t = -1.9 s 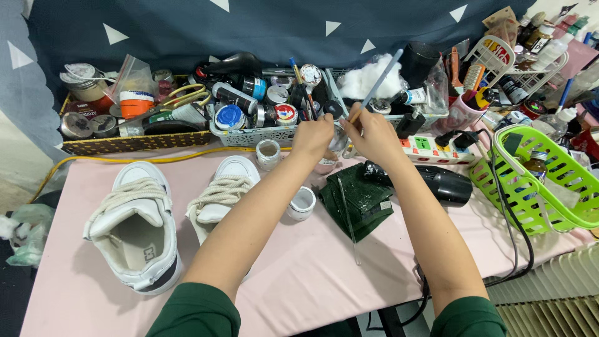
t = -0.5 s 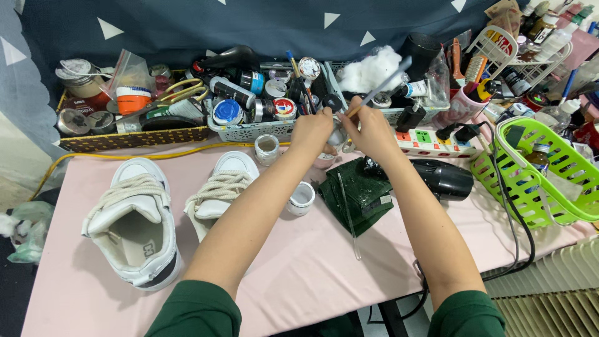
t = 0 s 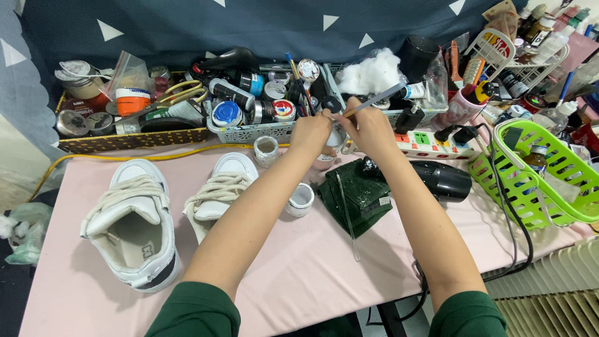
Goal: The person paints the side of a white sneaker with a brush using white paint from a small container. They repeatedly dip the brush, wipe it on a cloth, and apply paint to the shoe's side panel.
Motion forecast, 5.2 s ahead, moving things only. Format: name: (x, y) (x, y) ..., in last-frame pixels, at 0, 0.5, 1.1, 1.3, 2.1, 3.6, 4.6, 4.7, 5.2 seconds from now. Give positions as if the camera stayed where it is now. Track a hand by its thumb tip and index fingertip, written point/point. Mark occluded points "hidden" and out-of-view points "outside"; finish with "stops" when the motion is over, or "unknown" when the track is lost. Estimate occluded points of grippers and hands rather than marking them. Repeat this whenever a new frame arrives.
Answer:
long paintbrush with wood and light blue handle: (361, 106) (367, 105) (366, 95) (360, 98) (347, 104) (355, 98) stops

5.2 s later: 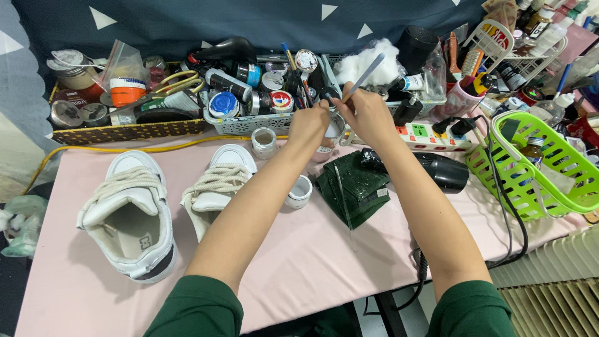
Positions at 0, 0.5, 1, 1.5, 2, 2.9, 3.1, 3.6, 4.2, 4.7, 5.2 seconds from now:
long paintbrush with wood and light blue handle: (352, 90) (349, 90) (349, 98) (371, 91) (358, 95) (350, 102) (349, 108) (394, 97) (389, 199) (392, 227) (397, 224)
left hand: (328, 146)/(319, 112) (328, 145)/(319, 111) (329, 143)/(320, 111) (328, 145)/(318, 112) (325, 136)/(319, 113) (329, 146)/(320, 113) (328, 145)/(319, 112) (328, 146)/(317, 113) (325, 134)/(331, 111) (363, 232)/(350, 210) (360, 237)/(348, 210)
right hand: (334, 102)/(349, 100) (334, 113)/(342, 101) (333, 107)/(343, 105) (348, 111)/(360, 110) (337, 116)/(346, 112) (332, 113)/(341, 109) (332, 112)/(344, 112) (362, 110)/(371, 114) (369, 190)/(377, 193) (373, 214)/(379, 208) (375, 202)/(380, 209)

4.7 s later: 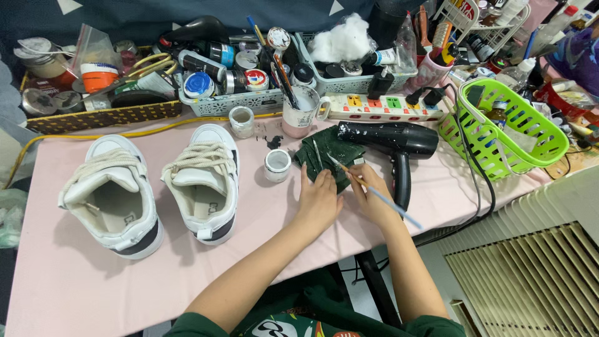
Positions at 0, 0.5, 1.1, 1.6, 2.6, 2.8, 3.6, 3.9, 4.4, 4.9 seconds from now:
long paintbrush with wood and light blue handle: (369, 188) (374, 187) (374, 201) (367, 189) (411, 203) (399, 205) (376, 216) (379, 216) (391, 192) (417, 207)
small jar of white paint: (277, 165) (277, 165) (277, 165) (277, 165) (277, 165) (277, 165) (277, 165) (277, 165) (277, 165) (301, 173)
left hand: (343, 198)/(330, 179) (341, 203)/(328, 179) (331, 202)/(327, 178) (331, 203)/(328, 177) (304, 211)/(312, 196) (265, 219)/(264, 212) (275, 223)/(284, 197) (282, 226)/(277, 188) (305, 189)/(259, 161) (308, 190)/(273, 149)
right hand: (351, 178)/(356, 172) (352, 168)/(357, 174) (351, 180)/(353, 184) (347, 172)/(350, 173) (382, 192)/(375, 189) (380, 196)/(371, 196) (362, 211)/(358, 212) (363, 210)/(358, 209) (381, 179)/(376, 180) (400, 194)/(401, 191)

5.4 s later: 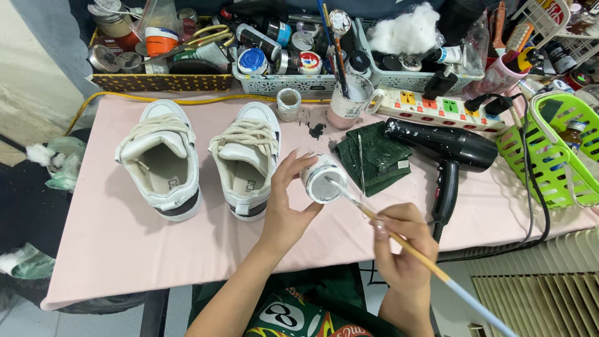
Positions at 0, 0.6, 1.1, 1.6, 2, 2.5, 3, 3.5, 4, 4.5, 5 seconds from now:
long paintbrush with wood and light blue handle: (416, 255) (392, 255) (391, 256) (444, 219) (424, 246) (440, 208) (448, 207) (444, 206) (448, 216) (450, 222) (439, 236)
small jar of white paint: (324, 181) (321, 181) (322, 181) (320, 177) (324, 179) (326, 180) (325, 174) (335, 172) (330, 173) stops
white sneaker with black side panel: (246, 160) (246, 160) (246, 160) (246, 160) (246, 160) (246, 160) (246, 160) (246, 160) (244, 156) (253, 145) (249, 141)
left hand: (328, 201)/(296, 154) (326, 205)/(293, 155) (326, 205)/(293, 156) (321, 199)/(292, 154) (325, 198)/(300, 157) (323, 197)/(306, 163) (327, 194)/(303, 148) (339, 192)/(309, 138) (275, 162)/(258, 186) (245, 133)/(250, 149) (244, 177)/(234, 157)
right hand: (378, 220)/(388, 222) (347, 218)/(364, 214) (344, 216)/(359, 213) (400, 196)/(409, 203) (361, 204)/(375, 205) (396, 191)/(402, 198) (419, 194)/(421, 199) (428, 190)/(427, 196) (432, 198)/(434, 199) (439, 203)/(438, 208) (422, 219)/(418, 212)

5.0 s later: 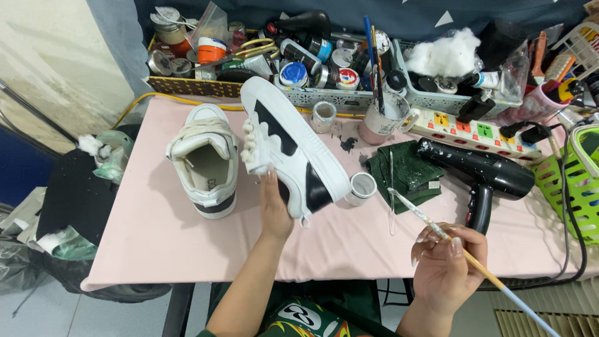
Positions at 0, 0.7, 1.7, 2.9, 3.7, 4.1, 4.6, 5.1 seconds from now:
long paintbrush with wood and light blue handle: (473, 261) (462, 234) (415, 249) (442, 229) (413, 236) (412, 233) (412, 236) (414, 240)
white sneaker with black side panel: (292, 150) (293, 153) (285, 151) (280, 153) (282, 171) stops
left hand: (279, 183)/(271, 164) (281, 165)/(294, 165) (278, 171)/(287, 177) (283, 179)/(289, 180) (295, 179)/(286, 190) stops
right hand: (455, 242)/(452, 234) (413, 219)/(419, 216) (351, 221)/(363, 215) (391, 205)/(403, 208) (371, 211)/(378, 217) (367, 208)/(375, 214) stops

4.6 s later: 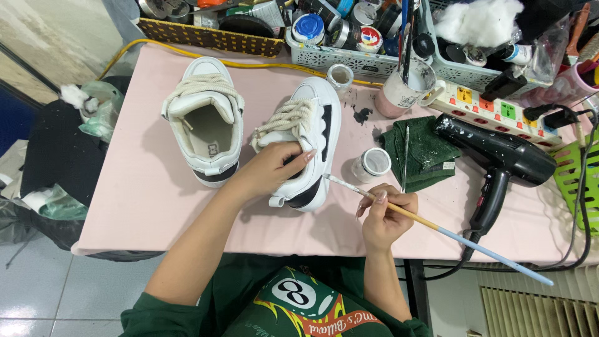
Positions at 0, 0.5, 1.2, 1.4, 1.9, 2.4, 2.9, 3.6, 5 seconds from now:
long paintbrush with wood and light blue handle: (431, 225) (432, 229) (430, 232) (429, 232) (418, 233) (410, 251) (407, 255) (472, 231) (526, 257)
white sneaker with black side panel: (301, 144) (301, 144) (301, 144) (302, 145) (301, 145) (302, 145) (300, 144) (300, 143) (315, 154)
left hand: (312, 156)/(298, 167) (313, 156)/(298, 167) (313, 156)/(298, 166) (313, 156)/(296, 167) (312, 157)/(299, 168) (312, 157)/(300, 168) (311, 156)/(305, 165) (309, 156)/(305, 165) (387, 182)/(361, 144)
right hand: (382, 192)/(390, 199) (381, 194)/(389, 201) (379, 195)/(388, 203) (380, 196)/(389, 203) (373, 202)/(383, 203) (367, 215)/(376, 214) (366, 219)/(375, 219) (433, 194)/(443, 196) (492, 220)/(495, 222)

